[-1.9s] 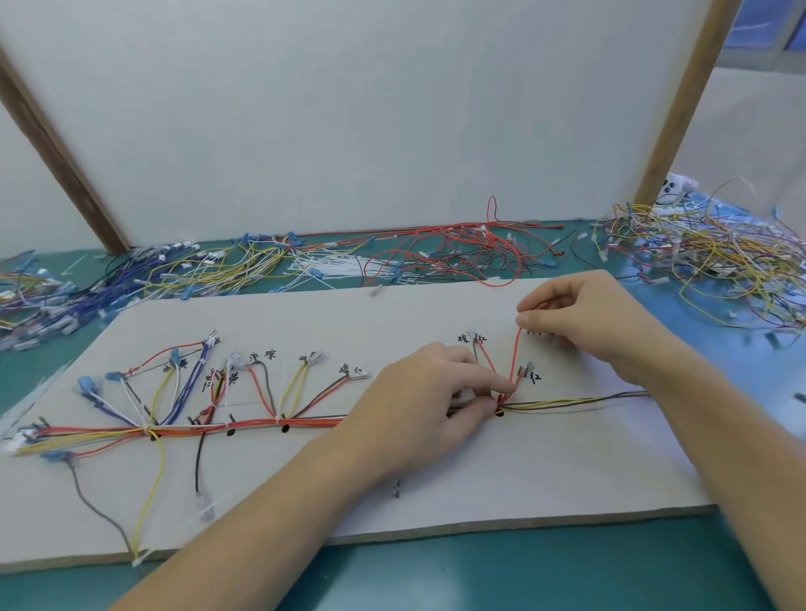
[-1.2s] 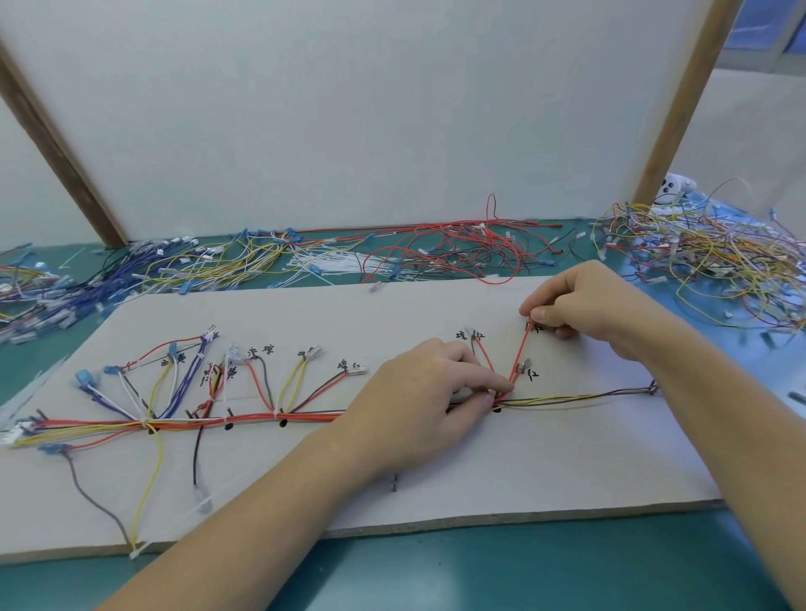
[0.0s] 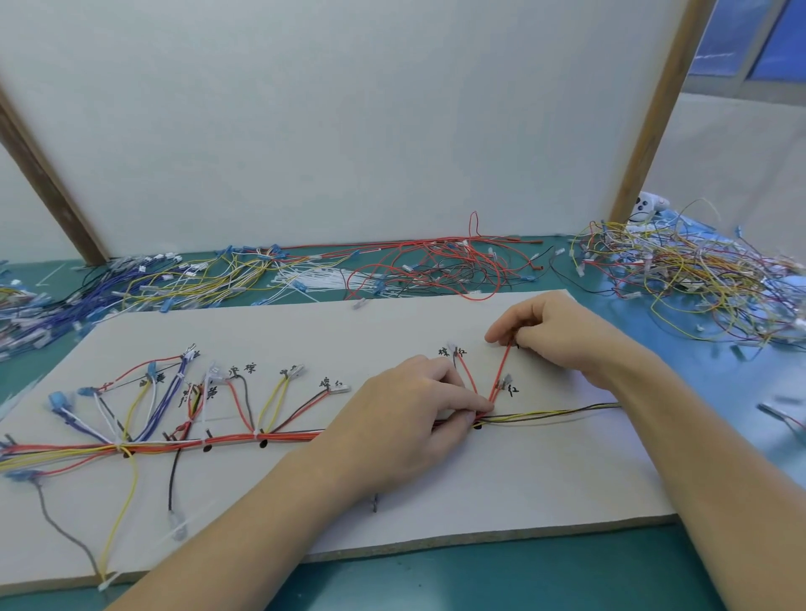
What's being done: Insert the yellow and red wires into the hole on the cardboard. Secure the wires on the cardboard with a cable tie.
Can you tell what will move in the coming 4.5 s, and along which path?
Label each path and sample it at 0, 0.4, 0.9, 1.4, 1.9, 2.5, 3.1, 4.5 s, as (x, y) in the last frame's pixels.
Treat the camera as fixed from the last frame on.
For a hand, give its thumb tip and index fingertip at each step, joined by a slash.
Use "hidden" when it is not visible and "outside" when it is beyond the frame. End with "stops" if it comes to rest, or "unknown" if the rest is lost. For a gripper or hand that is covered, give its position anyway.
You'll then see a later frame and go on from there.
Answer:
red wire with terminal: (502, 368) (500, 367) (499, 375) (497, 375) (513, 376) (516, 380) (515, 376) (504, 401)
left hand: (471, 408)/(498, 401) (473, 408)/(495, 399) (483, 409)/(494, 401) (479, 405)/(477, 407) (493, 400)/(493, 405) (405, 311)/(413, 313) (308, 290)/(317, 288) (368, 329)/(355, 320)
right hand: (527, 337)/(490, 341) (507, 337)/(485, 335) (496, 342)/(484, 337) (502, 344)/(493, 344) (525, 349)/(515, 347) (519, 346)/(513, 345) (514, 344)/(507, 337) (373, 310)/(369, 327)

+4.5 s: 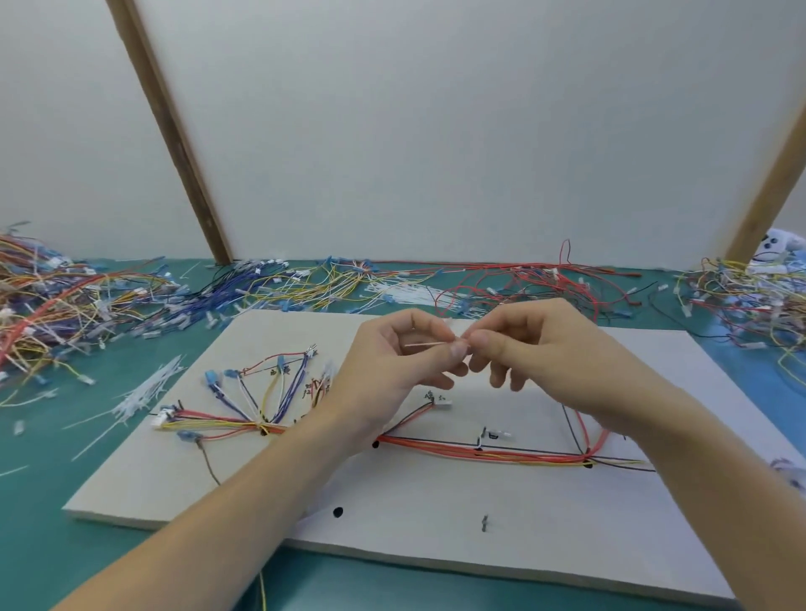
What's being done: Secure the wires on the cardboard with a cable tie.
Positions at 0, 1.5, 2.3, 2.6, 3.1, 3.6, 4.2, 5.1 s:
white cable tie: (438, 344) (495, 331) (495, 332) (502, 337) (500, 347) (496, 348) (477, 358) (465, 418)
left hand: (465, 349)/(454, 339) (453, 365)/(457, 358) (466, 369)/(464, 367) (470, 371)/(468, 379) (477, 382)/(476, 391) (476, 386)/(477, 399) (480, 449)/(475, 426) (456, 446)/(462, 443)
right hand: (472, 332)/(466, 347) (512, 326)/(493, 313) (515, 321)/(491, 312) (521, 314)/(498, 306) (514, 316)/(506, 323) (507, 324)/(500, 330) (478, 366)/(479, 364) (463, 406)/(466, 409)

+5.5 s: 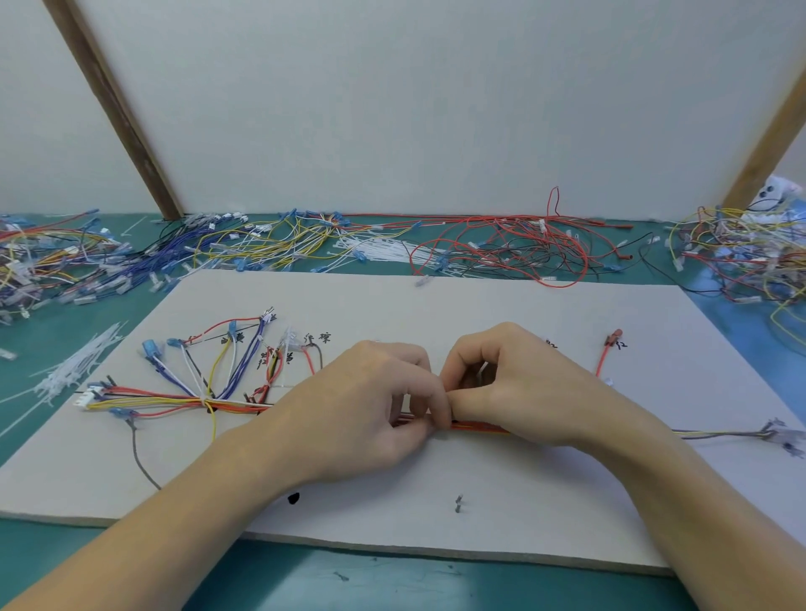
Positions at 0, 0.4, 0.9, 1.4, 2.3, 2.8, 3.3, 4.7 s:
left hand: (425, 423)/(450, 432) (433, 438)/(454, 446) (493, 488)/(438, 437) (508, 472)/(442, 420) (474, 494)/(472, 459) (474, 444)/(452, 448) (453, 439)/(453, 443) (433, 434)/(446, 418)
right hand: (441, 411)/(438, 407) (443, 416)/(443, 412) (448, 415)/(451, 416) (453, 410)/(451, 414) (451, 408)/(446, 410) (452, 406)/(447, 410) (450, 403)/(449, 405) (460, 390)/(420, 369)

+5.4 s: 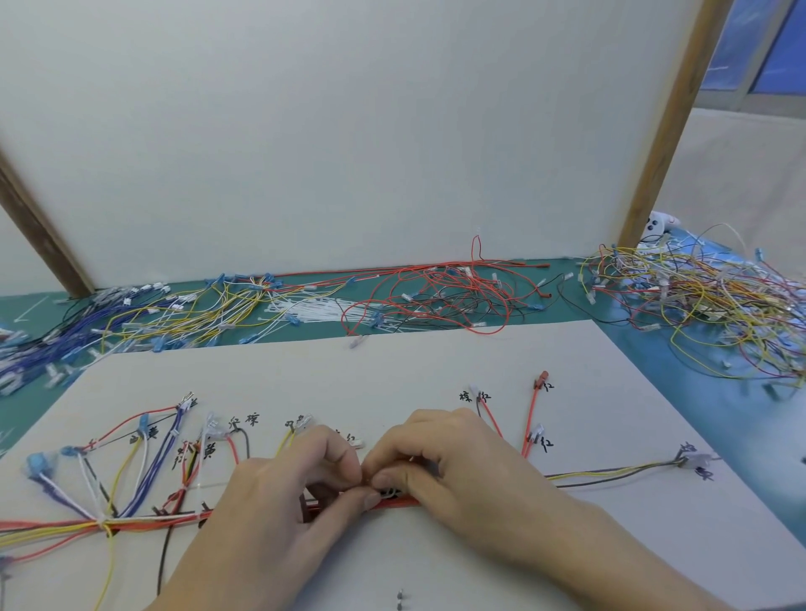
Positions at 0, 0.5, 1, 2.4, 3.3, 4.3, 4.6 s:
left hand: (371, 507)/(357, 483) (374, 506)/(370, 500) (364, 506)/(379, 499) (372, 499)/(379, 470) (364, 501)/(385, 478) (363, 499)/(375, 483) (366, 497)/(378, 484)
right hand: (378, 471)/(364, 471) (376, 473)/(366, 467) (398, 471)/(365, 465) (383, 463)/(370, 466) (392, 461)/(371, 467) (385, 468)/(370, 468) (383, 472)/(374, 467)

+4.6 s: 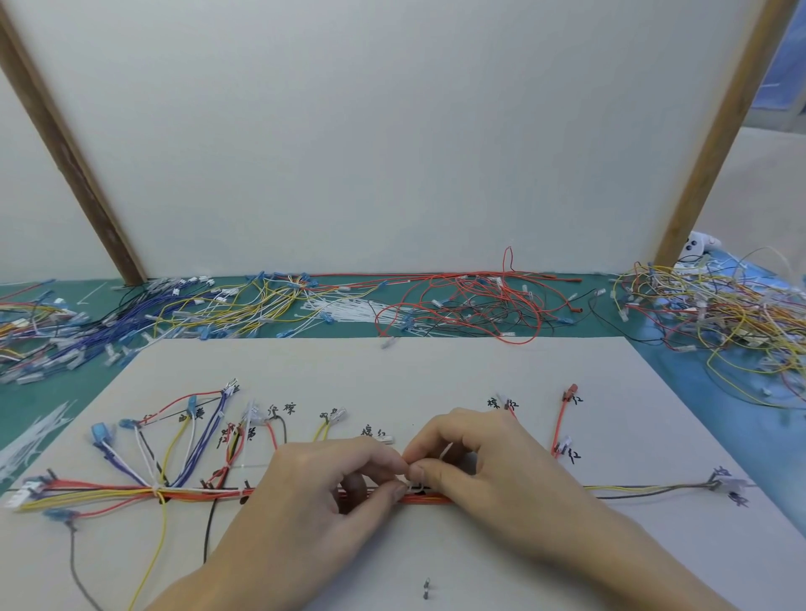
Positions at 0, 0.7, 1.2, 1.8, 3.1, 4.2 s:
left hand: (398, 489)/(411, 477) (393, 487)/(418, 475) (394, 487)/(413, 481) (392, 492)/(410, 481) (397, 491)/(410, 473) (415, 489)/(423, 449)
right hand: (414, 467)/(406, 462) (419, 462)/(404, 462) (422, 461)/(406, 463) (419, 462)/(408, 463) (413, 468)/(412, 469) (429, 460)/(421, 465)

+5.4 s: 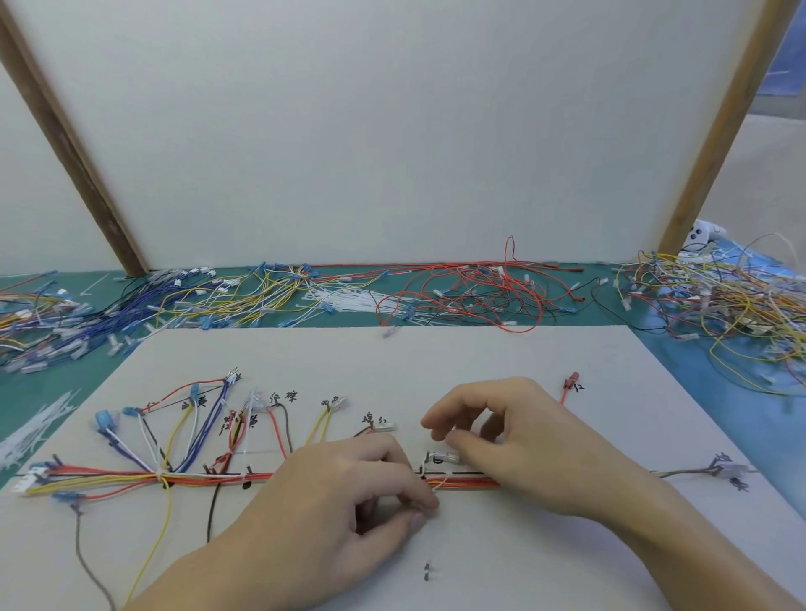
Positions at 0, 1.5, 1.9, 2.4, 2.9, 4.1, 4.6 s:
white cable tie: (438, 485) (418, 462) (416, 464) (415, 466) (424, 456) (424, 470) (423, 445)
left hand: (423, 520)/(437, 516) (410, 479)/(411, 458) (405, 471)/(417, 450) (405, 468)/(418, 458) (419, 462)/(420, 455) (432, 453)/(430, 453) (432, 459)/(431, 450)
right hand: (457, 433)/(427, 431) (423, 440)/(406, 440) (421, 444)/(414, 445) (420, 454)/(413, 449) (427, 440)/(419, 437) (439, 428)/(422, 416) (425, 420)/(413, 416)

